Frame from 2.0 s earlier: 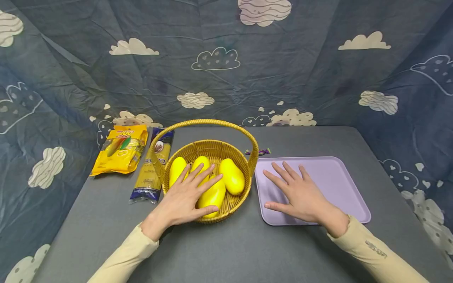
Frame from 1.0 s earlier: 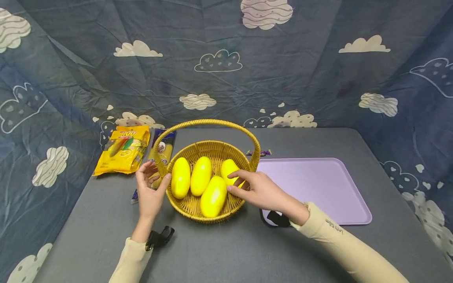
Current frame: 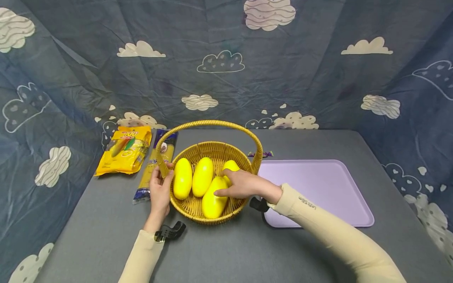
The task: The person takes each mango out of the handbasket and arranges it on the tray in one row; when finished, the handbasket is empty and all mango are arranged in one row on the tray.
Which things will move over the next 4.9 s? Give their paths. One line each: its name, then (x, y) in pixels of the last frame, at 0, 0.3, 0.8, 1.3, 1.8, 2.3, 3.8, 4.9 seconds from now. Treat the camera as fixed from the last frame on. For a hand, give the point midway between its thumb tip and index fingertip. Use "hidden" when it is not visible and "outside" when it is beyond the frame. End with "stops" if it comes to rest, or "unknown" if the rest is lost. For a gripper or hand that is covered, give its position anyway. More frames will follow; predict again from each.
yellow mango: (214, 197) (214, 197) (215, 198) (213, 199) (213, 199) (212, 197) (208, 193) (211, 184)
right hand: (224, 182) (224, 183) (221, 184) (219, 183) (217, 189) (219, 187) (214, 183) (217, 175)

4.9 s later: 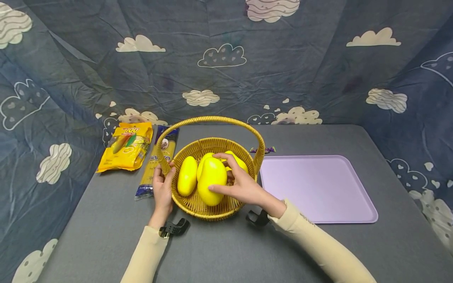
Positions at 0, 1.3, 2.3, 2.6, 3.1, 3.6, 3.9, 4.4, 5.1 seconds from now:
yellow mango: (212, 182) (282, 170) (279, 175) stops
right hand: (218, 172) (297, 166) (285, 164) (283, 164) (281, 166) (283, 167) (283, 167) (284, 167) (289, 167)

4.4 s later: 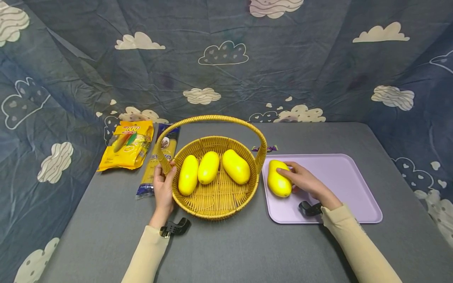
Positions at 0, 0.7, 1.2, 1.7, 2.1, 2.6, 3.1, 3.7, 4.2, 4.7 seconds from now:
right hand: (286, 166) (291, 166) (298, 162) (295, 163) (271, 174) (240, 173) (227, 161) (228, 158) (230, 160) (233, 164)

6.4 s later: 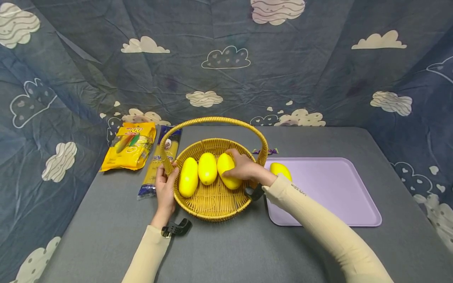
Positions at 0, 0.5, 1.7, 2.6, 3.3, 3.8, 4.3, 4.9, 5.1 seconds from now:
yellow mango: (229, 171) (228, 169) (226, 165) (230, 174) (254, 184) (284, 175) (307, 164) (312, 165) (312, 167)
right hand: (231, 163) (231, 160) (229, 157) (236, 171) (265, 184) (298, 175) (317, 164) (321, 159) (320, 160)

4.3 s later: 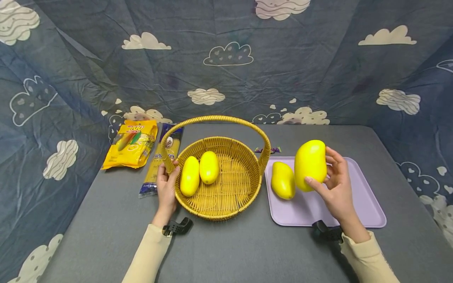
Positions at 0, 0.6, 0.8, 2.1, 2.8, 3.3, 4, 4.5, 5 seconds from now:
yellow mango: (311, 165) (316, 165) (315, 167) (307, 179) stops
right hand: (321, 164) (325, 159) (324, 160) (314, 170) (315, 172) (320, 171) (305, 169) (249, 170) (217, 155)

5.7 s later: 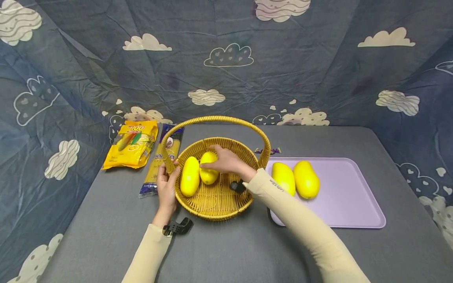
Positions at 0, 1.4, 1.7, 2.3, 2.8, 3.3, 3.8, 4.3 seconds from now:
yellow mango: (209, 168) (214, 171) (217, 172) (216, 164) (218, 166) (239, 178) (266, 184) (298, 180)
right hand: (213, 156) (217, 162) (220, 163) (221, 155) (225, 159) (246, 173) (277, 181) (312, 178)

